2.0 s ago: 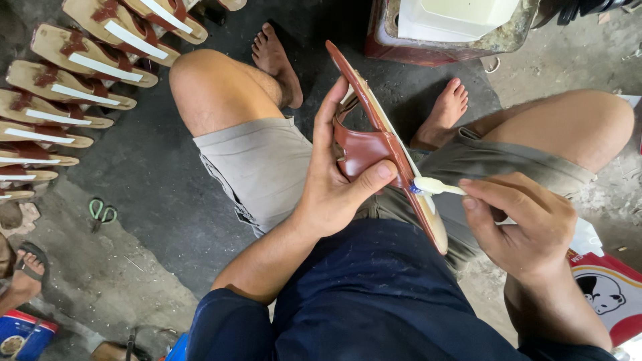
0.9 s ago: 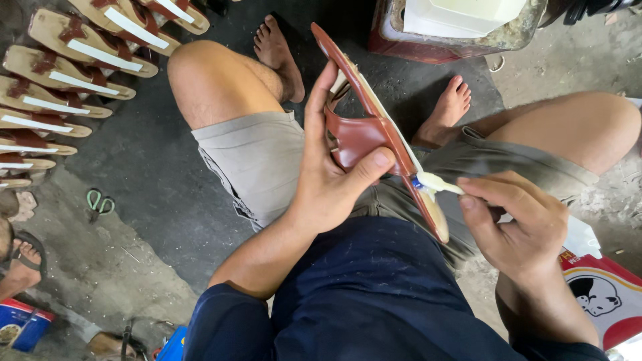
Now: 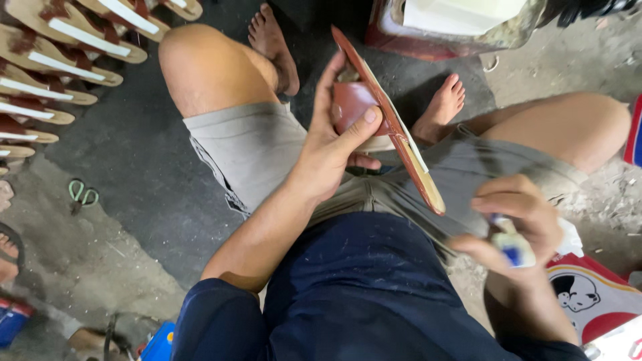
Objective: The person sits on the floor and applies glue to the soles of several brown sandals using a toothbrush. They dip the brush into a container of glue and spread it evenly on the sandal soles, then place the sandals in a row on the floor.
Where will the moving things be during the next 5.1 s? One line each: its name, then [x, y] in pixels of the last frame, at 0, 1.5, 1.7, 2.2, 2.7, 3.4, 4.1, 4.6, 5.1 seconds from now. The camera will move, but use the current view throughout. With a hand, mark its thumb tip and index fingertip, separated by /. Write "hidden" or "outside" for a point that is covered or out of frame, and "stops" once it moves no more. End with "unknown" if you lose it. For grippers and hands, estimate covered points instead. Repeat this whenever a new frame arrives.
white and blue toothbrush: [507, 236] [519, 53] [438, 153] [423, 179] [459, 128] [442, 139] [424, 169] [414, 172] [406, 214]
brown sandal with tan sole: [384, 120] [369, 111] [378, 114] [392, 122] [411, 151] [377, 181] [373, 167] [375, 146] [372, 125]
left hand: [372, 116]/[337, 59] [376, 133]/[348, 123] [366, 148]/[356, 100] [381, 152]/[382, 138] [395, 179]/[409, 121] [374, 158]/[391, 100] [365, 137]/[380, 75] [364, 125]/[369, 68] [357, 122]/[361, 69]
right hand: [453, 229]/[480, 201] [539, 57]/[539, 40] [452, 166]/[448, 150] [432, 181]/[436, 172] [463, 139]/[470, 127] [450, 140]/[459, 134] [436, 166]/[441, 158] [422, 171]/[428, 165] [414, 206]/[418, 204]

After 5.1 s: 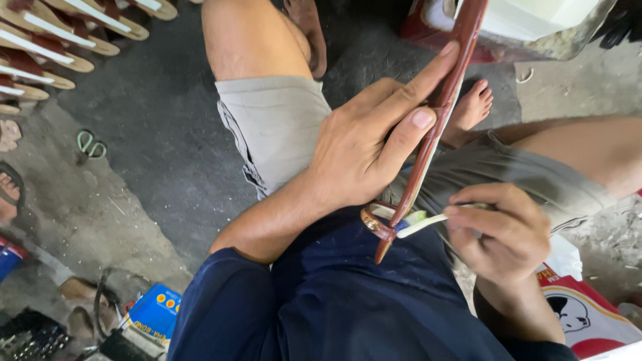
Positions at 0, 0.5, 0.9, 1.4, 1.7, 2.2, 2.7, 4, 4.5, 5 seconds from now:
white and blue toothbrush: [439, 218] [430, 222] [508, 117] [457, 159] [494, 146] [548, 80] [536, 85] [511, 67] [558, 98] [512, 131]
brown sandal with tan sole: [436, 120] [432, 121] [439, 119] [505, 108] [536, 78] [449, 12] outside outside outside hidden
brown sandal with tan sole: hidden hidden hidden hidden outside outside outside outside [515, 29] [456, 101]
left hand: [421, 116]/[437, 59] [418, 104]/[438, 51] [406, 101]/[380, 34] [449, 159]/[391, 60] [455, 186]/[458, 133] [392, 91]/outside outside outside [457, 106]/[471, 100] [421, 90]/[435, 62]
right hand: [448, 211]/[455, 209] [437, 214]/[445, 214] [480, 134]/[471, 120] [504, 98]/[486, 81] [545, 77]/[538, 60] [506, 87]/[509, 70] [490, 85]/[500, 102] [467, 82]/[481, 86] [471, 138]/[522, 116] [458, 179]/[494, 147]

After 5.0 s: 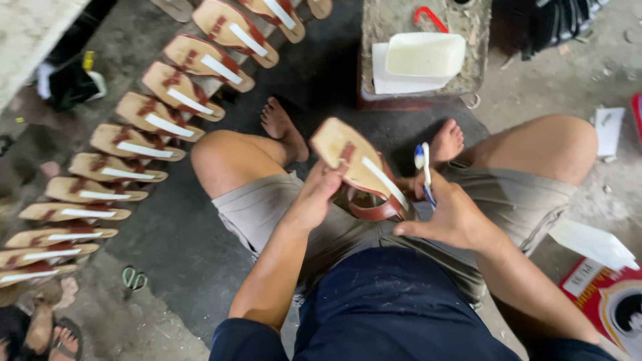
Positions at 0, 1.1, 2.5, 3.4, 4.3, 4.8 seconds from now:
white and blue toothbrush: [426, 175] [456, 109] [394, 189] [392, 229] [403, 219] [405, 194]
brown sandal with tan sole: [361, 172] [325, 183] [353, 195] [339, 186] [349, 207] [347, 216]
left hand: [332, 172]/[351, 143] [366, 235]/[310, 171] [387, 254]/[345, 218] [375, 227]/[334, 181] [372, 255]/[344, 175] [347, 245]/[357, 171]
right hand: [400, 225]/[420, 190] [469, 117]/[464, 103] [404, 194]/[401, 184] [402, 225]/[401, 218] [406, 220]/[410, 212] [408, 196]/[416, 190]

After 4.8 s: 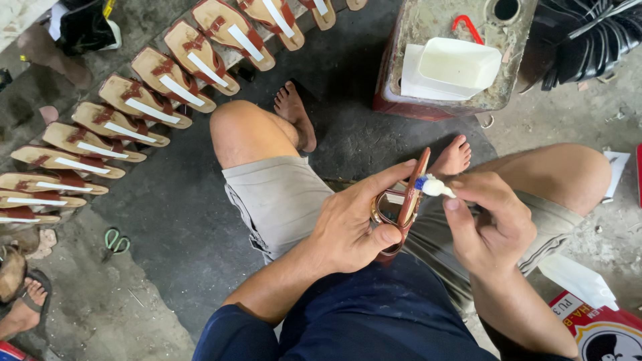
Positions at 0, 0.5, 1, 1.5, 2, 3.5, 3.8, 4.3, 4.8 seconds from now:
white and blue toothbrush: [448, 193] [440, 200] [447, 195] [440, 202] [428, 209] [456, 164] [435, 176] [434, 201] [438, 216]
brown sandal with tan sole: [406, 203] [393, 215] [389, 217] [383, 217] [389, 216] [383, 196] [401, 214] [392, 202] [380, 183]
left hand: [397, 233]/[406, 162] [383, 216]/[401, 155] [376, 208]/[401, 154] [361, 198]/[391, 152] [353, 191]/[401, 160] [381, 226]/[356, 131] [395, 251]/[380, 145] [388, 241]/[358, 136] [389, 224]/[335, 128]
right hand: [451, 195]/[461, 190] [447, 196]/[456, 190] [453, 192]/[466, 187] [457, 196]/[460, 194] [441, 206]/[450, 206] [464, 170]/[463, 159] [443, 178]/[447, 172] [441, 197]/[444, 192] [444, 214]/[449, 207]

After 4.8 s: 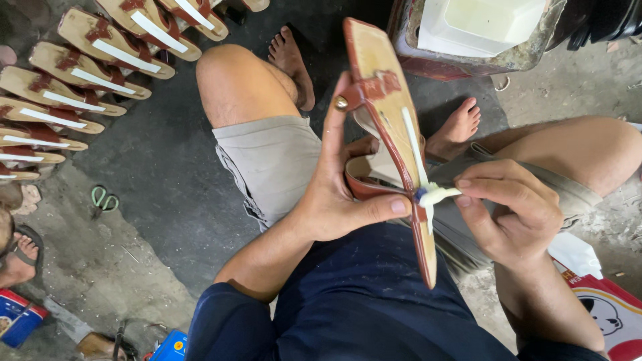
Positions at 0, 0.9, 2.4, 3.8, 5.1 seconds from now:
white and blue toothbrush: [453, 192] [458, 202] [522, 39] [432, 169] [467, 141]
brown sandal with tan sole: [394, 155] [373, 134] [404, 122] [405, 121] [409, 191]
left hand: [404, 204]/[341, 87] [396, 183]/[312, 85] [408, 153]/[375, 96] [398, 153]/[391, 161] [401, 199]/[418, 121]
right hand: [459, 189]/[468, 183] [467, 201]/[472, 192] [534, 51]/[536, 42] [446, 173]/[443, 162] [477, 141]/[480, 138]

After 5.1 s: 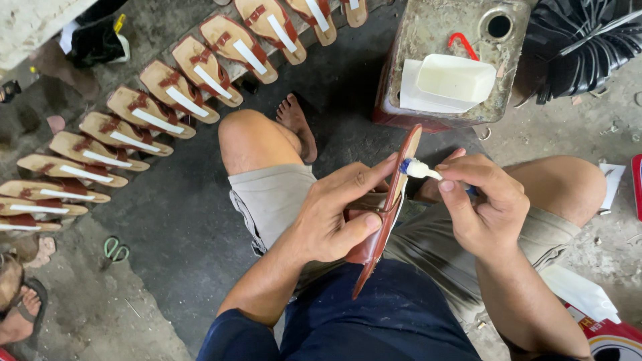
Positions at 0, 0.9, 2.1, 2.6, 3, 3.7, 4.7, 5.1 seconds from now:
white and blue toothbrush: [437, 175] [421, 202] [419, 215] [524, 103] [487, 136] [484, 140] [484, 133] [485, 129]
brown sandal with tan sole: [386, 213] [365, 197] [445, 160] [480, 157] [334, 129] hidden outside outside
brown sandal with tan sole: hidden hidden hidden hidden hidden outside outside [454, 69]
left hand: [379, 219]/[390, 158] [367, 191]/[375, 135] [416, 208]/[375, 148] [404, 209]/[399, 148] [325, 170]/[292, 121] [21, 106]/outside outside [417, 188]/[430, 193]
right hand: [445, 175]/[447, 172] [427, 195]/[429, 192] [452, 163]/[425, 151] [472, 154]/[471, 130] [470, 142]/[474, 128] [446, 146]/[454, 136] [444, 148]/[455, 143] [448, 174]/[450, 152]

